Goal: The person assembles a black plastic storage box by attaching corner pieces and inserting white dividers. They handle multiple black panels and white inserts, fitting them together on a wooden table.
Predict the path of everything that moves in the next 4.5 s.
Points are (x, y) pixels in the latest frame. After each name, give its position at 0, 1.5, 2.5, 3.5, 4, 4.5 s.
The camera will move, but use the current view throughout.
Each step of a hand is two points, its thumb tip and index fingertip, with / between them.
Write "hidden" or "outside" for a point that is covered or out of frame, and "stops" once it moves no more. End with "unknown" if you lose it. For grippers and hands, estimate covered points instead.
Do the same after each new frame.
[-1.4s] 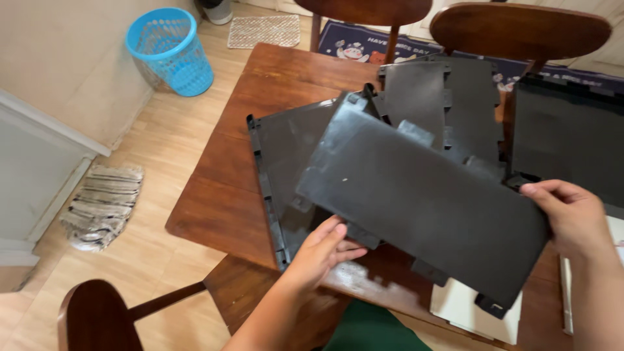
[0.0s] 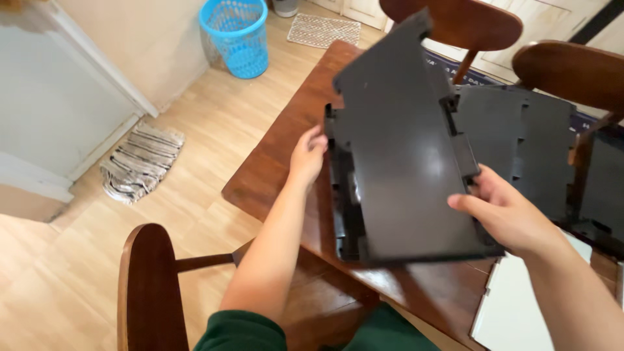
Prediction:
black tabbed side panel: (409, 156) (382, 159) (395, 158) (401, 160) (380, 153) (388, 158)
left hand: (326, 141)/(322, 130) (356, 197)/(351, 186) (358, 61)/(368, 53) (362, 63)/(370, 64) unknown
right hand: (453, 200)/(446, 174) (406, 195)/(409, 126) (449, 210)/(457, 153) (447, 207)/(451, 147) (413, 193)/(413, 129) (411, 192)/(422, 127)

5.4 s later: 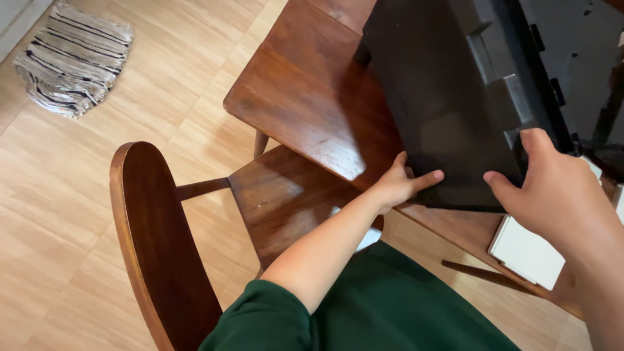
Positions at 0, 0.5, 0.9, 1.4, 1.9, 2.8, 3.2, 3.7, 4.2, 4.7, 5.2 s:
black tabbed side panel: (449, 98) (446, 94) (447, 93) (486, 99) (462, 99) (581, 101) (597, 101) (596, 98) (580, 101) (422, 67) (413, 66)
black plastic base tray: (536, 83) (535, 83) (545, 81) (424, 125) (547, 76) (470, 105) (475, 100) (474, 101) (464, 99) (499, 96) (487, 87)
left hand: (442, 176)/(409, 155) (426, 173)/(412, 154) (431, 183)/(420, 148) (407, 172)/(400, 148) (416, 166)/(408, 141) (489, 192)/(475, 162) (501, 191)/(473, 162) (505, 192)/(475, 153) (501, 197)/(468, 159) (377, 122)/(386, 128) (374, 118)/(379, 126)
right hand: (491, 180)/(529, 146) (483, 175)/(518, 145) (493, 173)/(524, 155) (534, 160)/(569, 130) (501, 175)/(535, 137) (561, 189)/(559, 169) (561, 184)/(559, 174) (512, 211)/(517, 183) (523, 203)/(520, 187) (431, 185)/(429, 179) (416, 177)/(418, 173)

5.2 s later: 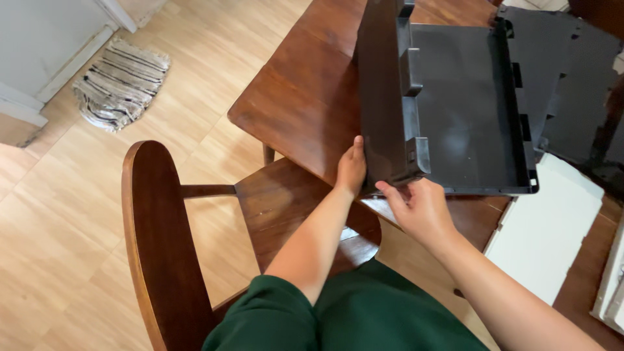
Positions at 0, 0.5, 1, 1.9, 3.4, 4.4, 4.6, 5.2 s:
black tabbed side panel: (388, 93) (372, 50) (414, 17) (366, 40) (345, 52) (319, 66) (318, 63) (320, 59)
black plastic base tray: (453, 109) (442, 120) (433, 112) stops
white plastic panel: (541, 229) (541, 229) (541, 229) (601, 235) (501, 19) (483, 28) (483, 27) (489, 21)
left hand: (359, 140)/(367, 149) (398, 108)/(363, 40) (410, 57)/outside (572, 221)/(563, 202) outside outside outside outside
right hand: (382, 187)/(386, 184) (483, 189)/(520, 169) (531, 250)/(583, 241) outside (539, 16)/(534, 1) (521, 27)/(515, 12) (522, 29)/(513, 13) (524, 23)/(518, 3)

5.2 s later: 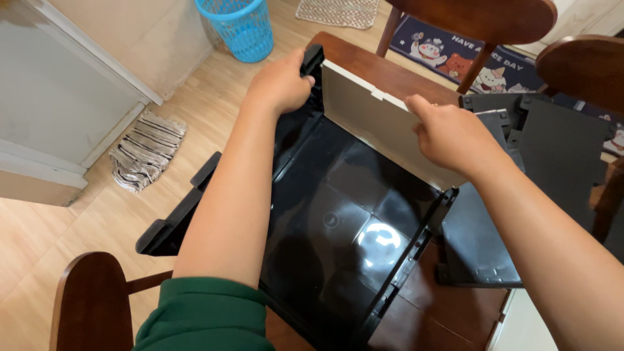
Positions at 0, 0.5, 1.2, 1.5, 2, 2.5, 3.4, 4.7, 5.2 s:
black tabbed side panel: (215, 175) (212, 178) (204, 131) (216, 125) (248, 110) stops
black plastic base tray: (331, 222) (331, 222) (313, 211) (314, 213) (316, 201) (295, 199) (296, 197) (299, 201) (283, 212)
white plastic panel: (385, 125) (388, 128) (382, 144) (392, 155) (388, 147) (356, 155) (379, 152) (405, 174) (406, 186)
left hand: (311, 81)/(304, 56) (312, 78)/(303, 55) (319, 59)/(300, 55) (329, 62)/(315, 50) (369, 217)/(361, 189) (391, 255)/(386, 240) (355, 196)/(360, 185) (371, 191)/(363, 155) (421, 315)/(432, 294)
right hand: (420, 128)/(411, 106) (434, 150)/(434, 115) (380, 180)/(380, 141) (377, 190)/(381, 156) (392, 177)/(382, 151) (415, 244)/(394, 214) (397, 249)/(413, 209) (425, 198)/(463, 145) (557, 329)/(586, 324)

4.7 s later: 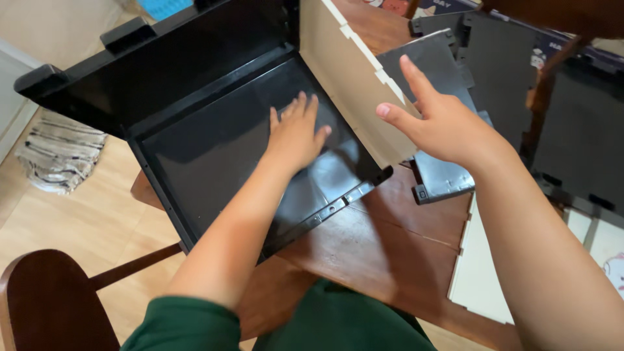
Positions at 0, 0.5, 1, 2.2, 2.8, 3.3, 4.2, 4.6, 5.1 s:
black plastic base tray: (255, 156) (241, 171) stops
white plastic panel: (353, 83) (356, 96) stops
black tabbed side panel: (439, 112) (439, 112) (427, 117) (583, 213) (518, 155) (235, 206) (302, 205) (304, 205) (302, 213)
left hand: (326, 131)/(312, 95) (393, 234)/(399, 213) (405, 176)/(389, 160) (516, 299)/(514, 276) (437, 248)/(316, 134) (99, 317)/(73, 265) (219, 274)/(202, 259) (223, 267)/(210, 259) (222, 272)/(203, 250)
right hand: (377, 112)/(405, 54) (506, 222)/(527, 212) (488, 203)/(523, 184) outside outside (452, 187)/(451, 143) (390, 165)/(401, 144) (390, 165)/(398, 144) (388, 168)/(393, 140)

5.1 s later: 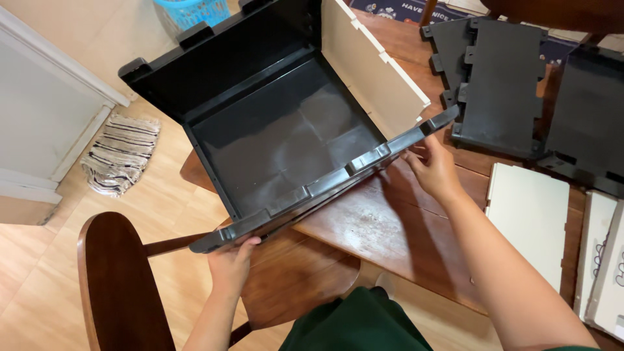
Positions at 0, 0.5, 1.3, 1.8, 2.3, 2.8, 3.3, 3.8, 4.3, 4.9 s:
black tabbed side panel: (232, 54) (246, 54) (258, 59) (263, 46) (257, 40) stops
black plastic base tray: (283, 137) (300, 124) (318, 126) (322, 131) (321, 131) (315, 121) stops
white plastic panel: (372, 66) (394, 56) (410, 66) (410, 58) (415, 31) (410, 28) (415, 40) (414, 44) (409, 34) (402, 31)
black tabbed side panel: (327, 187) (355, 158) (377, 162) (392, 167) (399, 164) (428, 163) (440, 158) (451, 175) (431, 185) (355, 169)
left hand: (257, 238)/(241, 221) (282, 213)/(269, 202) (295, 224)/(280, 197) (300, 233)/(292, 218) (282, 225)/(285, 223) (454, 57)/(471, 46) (478, 61)/(494, 56) (475, 67)/(488, 66) (475, 59)/(485, 54) (279, 233)/(281, 188)
right hand: (405, 153)/(410, 128) (425, 142)/(437, 113) (436, 139)/(450, 110) (464, 130)/(472, 95) (508, 93)/(487, 90) (521, 105)/(505, 103) (522, 99)/(512, 103) (545, 119)/(540, 122) (525, 120)/(518, 119) (398, 95)/(407, 64)

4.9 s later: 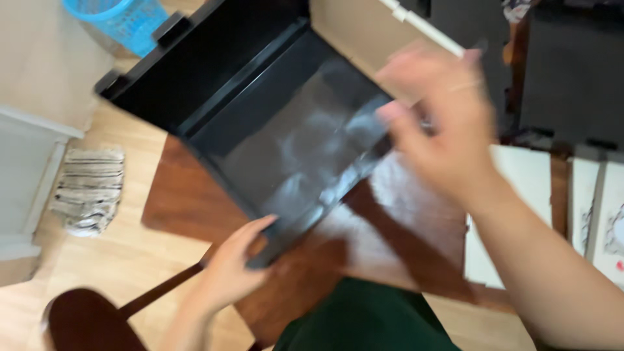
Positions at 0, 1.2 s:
black tabbed side panel: (205, 59) (226, 27)
black plastic base tray: (293, 132) (296, 97)
white plastic panel: (380, 39) (397, 23)
black tabbed side panel: (346, 180) (387, 130)
left hand: (279, 266)/(272, 216) (352, 231)/(348, 189)
right hand: (386, 112)/(391, 77) (478, 3)/outside

